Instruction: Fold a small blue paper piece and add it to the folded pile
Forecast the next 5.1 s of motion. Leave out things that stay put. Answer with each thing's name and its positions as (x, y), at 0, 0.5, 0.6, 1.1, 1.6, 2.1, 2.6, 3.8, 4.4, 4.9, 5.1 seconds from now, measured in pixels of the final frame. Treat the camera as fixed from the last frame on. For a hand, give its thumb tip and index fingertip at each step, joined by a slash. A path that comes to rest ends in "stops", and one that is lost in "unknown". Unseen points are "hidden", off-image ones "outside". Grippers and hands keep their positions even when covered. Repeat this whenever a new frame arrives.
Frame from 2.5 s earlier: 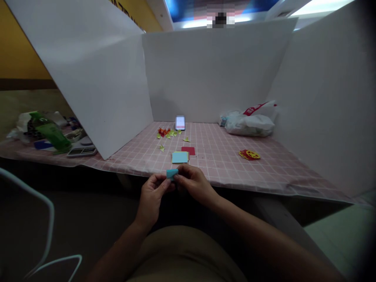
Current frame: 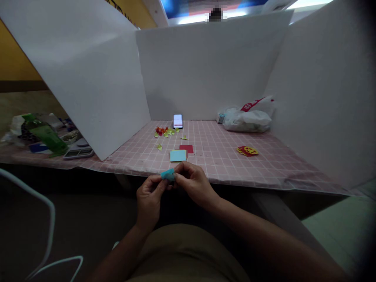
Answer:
small folded blue paper: (168, 175) (168, 175) (168, 175) (167, 185) (167, 187) (167, 189) (167, 188) (168, 191) stops
right hand: (172, 176)/(176, 178) (173, 176)/(173, 177) (174, 176)/(174, 177) (173, 184)/(171, 185) (172, 184)/(171, 186) (172, 184)/(172, 188) (170, 183)/(168, 183) (171, 185)/(174, 190) (172, 187)/(173, 190) (169, 187)/(172, 191) (169, 186)/(173, 188)

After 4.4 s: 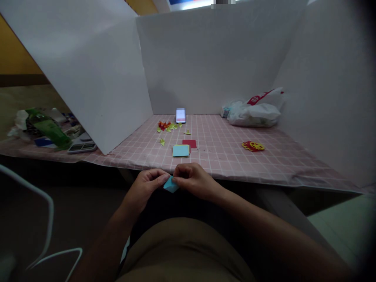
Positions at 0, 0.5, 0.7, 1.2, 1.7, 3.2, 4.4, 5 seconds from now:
left hand: (172, 176)/(170, 180) (170, 176)/(169, 180) (170, 179)/(171, 176) (170, 181)/(171, 176) (172, 179)/(169, 180) (171, 179)/(168, 184) (167, 173)/(163, 176) (169, 176)/(168, 178)

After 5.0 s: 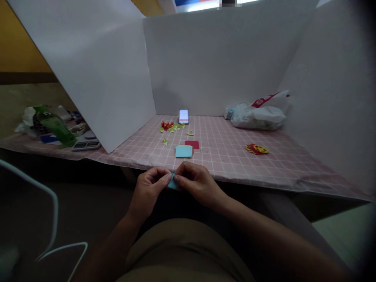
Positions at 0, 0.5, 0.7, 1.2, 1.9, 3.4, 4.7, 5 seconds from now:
small folded blue paper: (173, 183) (173, 181) (173, 182) (171, 175) (172, 175) (172, 177) (169, 172) (169, 180)
left hand: (172, 176)/(171, 178) (172, 174)/(172, 177) (173, 175)/(171, 178) (166, 168)/(165, 174) (167, 169)/(166, 173) (169, 172)/(168, 178) (163, 170)/(162, 172) (164, 173)/(165, 176)
right hand: (174, 177)/(179, 182) (176, 176)/(181, 181) (174, 177)/(180, 181) (170, 180)/(175, 184) (169, 179)/(174, 182) (173, 176)/(181, 184) (176, 171)/(177, 185) (170, 179)/(175, 189)

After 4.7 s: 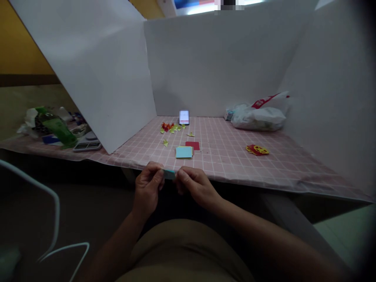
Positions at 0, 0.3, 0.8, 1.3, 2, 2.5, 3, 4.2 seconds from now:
small folded blue paper: (169, 173) (170, 180) (171, 170) (174, 172) (174, 171) (175, 172) (175, 176) (180, 172)
left hand: (163, 171)/(163, 173) (165, 174)/(166, 177) (171, 174)/(171, 178) (174, 174)/(173, 178) (175, 175)/(175, 180) (179, 178)/(179, 184) (177, 175)/(177, 183) (178, 174)/(176, 184)
right hand: (176, 171)/(177, 185) (171, 180)/(175, 189) (173, 174)/(177, 179) (172, 176)/(177, 177) (174, 173)/(179, 176) (177, 169)/(182, 176) (176, 172)/(182, 179) (181, 163)/(184, 174)

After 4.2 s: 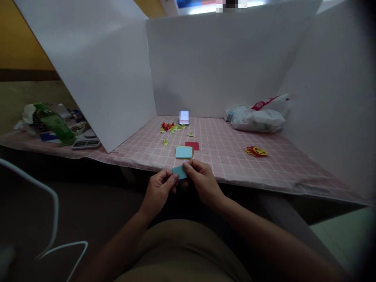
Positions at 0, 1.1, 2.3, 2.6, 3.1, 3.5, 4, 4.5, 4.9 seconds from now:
small folded blue paper: (180, 172) (180, 160) (181, 162) (181, 163) (183, 168) (180, 170) (180, 171) (179, 170) (181, 174)
left hand: (179, 174)/(176, 183) (177, 162)/(178, 166) (183, 163)/(181, 165) (183, 164)/(182, 167) (181, 164)/(181, 169) (178, 166)/(178, 168) (178, 167)/(177, 168) (178, 167)/(177, 170) (181, 168)/(180, 171)
right hand: (182, 163)/(184, 174) (184, 162)/(186, 165) (182, 163)/(187, 165) (182, 164)/(185, 168) (184, 160)/(184, 168) (182, 165)/(183, 168) (182, 166)/(183, 168) (185, 167)/(180, 168) (184, 168)/(182, 170)

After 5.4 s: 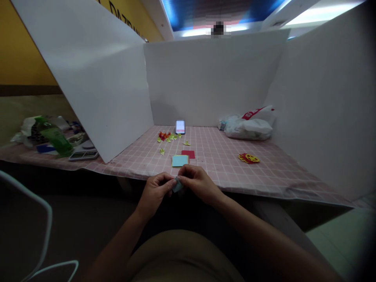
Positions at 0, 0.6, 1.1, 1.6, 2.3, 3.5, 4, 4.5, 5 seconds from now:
small folded blue paper: (177, 186) (177, 189) (174, 185) (179, 180) (184, 168) (180, 153) (183, 156) stops
left hand: (178, 180)/(177, 184) (179, 183)/(177, 186) (180, 186)/(179, 187) (180, 180)/(175, 187) (183, 169)/(179, 176) (181, 155)/(177, 161) (183, 156)/(179, 155) stops
right hand: (176, 178)/(180, 181) (173, 179)/(178, 183) (174, 179)/(179, 185) (181, 173)/(185, 180) (184, 164)/(187, 173) (184, 154)/(187, 160) (184, 155)/(185, 157) (184, 155)/(184, 156) (185, 155)/(184, 154)

